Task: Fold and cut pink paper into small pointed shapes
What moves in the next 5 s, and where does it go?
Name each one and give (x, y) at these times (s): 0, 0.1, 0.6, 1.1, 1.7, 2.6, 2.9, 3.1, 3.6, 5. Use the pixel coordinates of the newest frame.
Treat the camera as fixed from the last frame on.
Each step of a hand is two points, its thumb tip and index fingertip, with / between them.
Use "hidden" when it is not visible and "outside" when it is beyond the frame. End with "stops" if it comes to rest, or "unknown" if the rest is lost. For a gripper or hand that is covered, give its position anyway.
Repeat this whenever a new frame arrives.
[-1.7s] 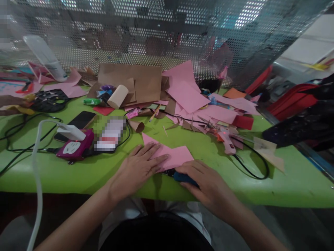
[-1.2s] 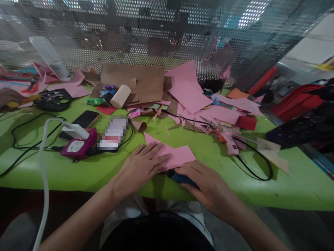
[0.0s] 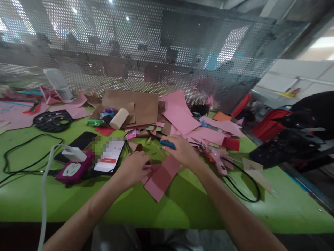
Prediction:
folded pink paper sheet: (150, 172) (150, 170) (157, 162) (158, 159) (153, 149) (127, 129) (135, 135) (136, 137) (137, 139) (170, 163)
blue utility knife: (168, 144) (169, 144) (172, 138) stops
rectangular pink paper offcut: (162, 178) (162, 178) (198, 138) (176, 155) (170, 158) (173, 158) stops
left hand: (149, 167)/(148, 168) (150, 163)/(148, 167) (150, 156)/(146, 161) (151, 156)/(146, 162) (155, 138)/(154, 142) (126, 123)/(123, 121) (131, 126)/(130, 125) (132, 128)/(132, 127) (133, 129)/(133, 129) (171, 160)/(173, 161)
right hand: (164, 147)/(160, 141) (164, 153)/(162, 150) (195, 127)/(192, 127) (167, 150)/(171, 154) (169, 156)/(163, 156) (167, 140)/(162, 139) (184, 140)/(178, 140) (209, 137)/(202, 137) (227, 151)/(221, 150) (178, 128)/(178, 125)

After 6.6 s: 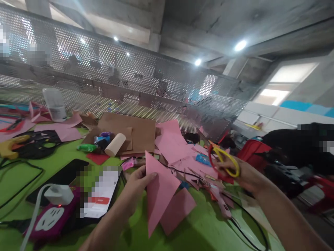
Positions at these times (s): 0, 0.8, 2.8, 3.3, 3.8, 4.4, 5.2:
folded pink paper sheet: (159, 188) (160, 179) (148, 173) (147, 173) (147, 173) (154, 177) (153, 191)
scissors with yellow and red handles: (217, 153) (181, 177) hidden (182, 189) (182, 190) (184, 181) (181, 188)
left hand: (159, 173)/(159, 169) (168, 179)/(165, 181) (155, 169)/(152, 172) (155, 169)/(152, 172) (156, 169)/(152, 172) (162, 174)/(158, 177) (157, 168)/(154, 173)
right hand: (213, 165)/(209, 162) (170, 187)/(174, 168) unknown

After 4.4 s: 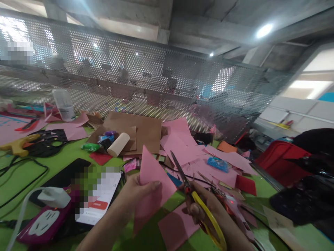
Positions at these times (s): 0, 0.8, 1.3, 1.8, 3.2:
folded pink paper sheet: (154, 184) (153, 201) (154, 202) (154, 202) (159, 206)
scissors with yellow and red handles: (191, 191) (187, 201) (185, 209) (185, 208) hidden
left hand: (164, 182)/(160, 184) (158, 174)/(155, 180) (160, 176)/(157, 181) (160, 177)/(157, 182) (163, 181)/(163, 185)

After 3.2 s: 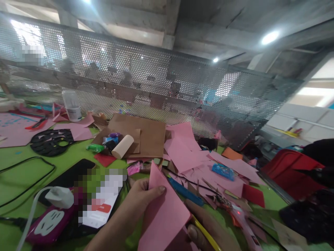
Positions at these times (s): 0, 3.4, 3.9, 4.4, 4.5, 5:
folded pink paper sheet: (164, 213) (165, 217) (169, 214) (170, 216) (170, 217) (169, 219)
left hand: (169, 187)/(168, 191) (165, 178)/(165, 181) (166, 182)/(165, 184) (168, 182)/(167, 184) (168, 183)/(168, 182) (160, 175)/(160, 182)

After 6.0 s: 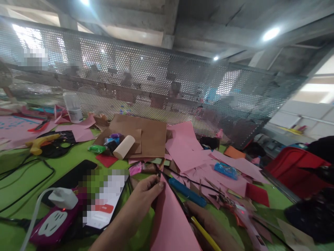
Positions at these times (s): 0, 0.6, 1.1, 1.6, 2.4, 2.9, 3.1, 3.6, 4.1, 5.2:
folded pink paper sheet: (172, 223) (175, 224) (173, 223) (175, 224) (168, 209) (169, 198) (178, 191) (182, 183) (159, 170) (170, 239)
rectangular pink paper offcut: hidden hidden hidden hidden (192, 246) (192, 246) (192, 246) (192, 246) (193, 249) (201, 162)
scissors with yellow and red handles: (191, 218) (192, 217) (192, 216) (194, 216) (191, 156) stops
left hand: (169, 180)/(165, 190) (169, 180)/(166, 189) (169, 180)/(166, 189) (168, 181)/(162, 192) (153, 170)/(153, 174) (165, 179)/(164, 179) (186, 208)/(167, 173) (166, 198)/(170, 174) (157, 178)/(154, 178) (162, 247)/(154, 217)
right hand: (180, 222)/(177, 224) (179, 214)/(179, 224) (178, 217)/(180, 227) (181, 216)/(183, 224) (190, 156)/(187, 154) (183, 191)/(187, 199) (189, 186)/(201, 198) (191, 186)/(204, 199) outside outside

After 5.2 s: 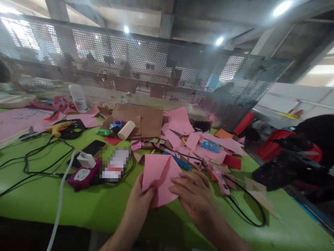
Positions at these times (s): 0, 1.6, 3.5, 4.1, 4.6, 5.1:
folded pink paper sheet: (161, 179) (160, 187) stops
left hand: (156, 184)/(152, 171) (142, 187)/(141, 177) unknown
right hand: (179, 188)/(168, 187) (174, 182)/(175, 185) (177, 184)/(168, 180) stops

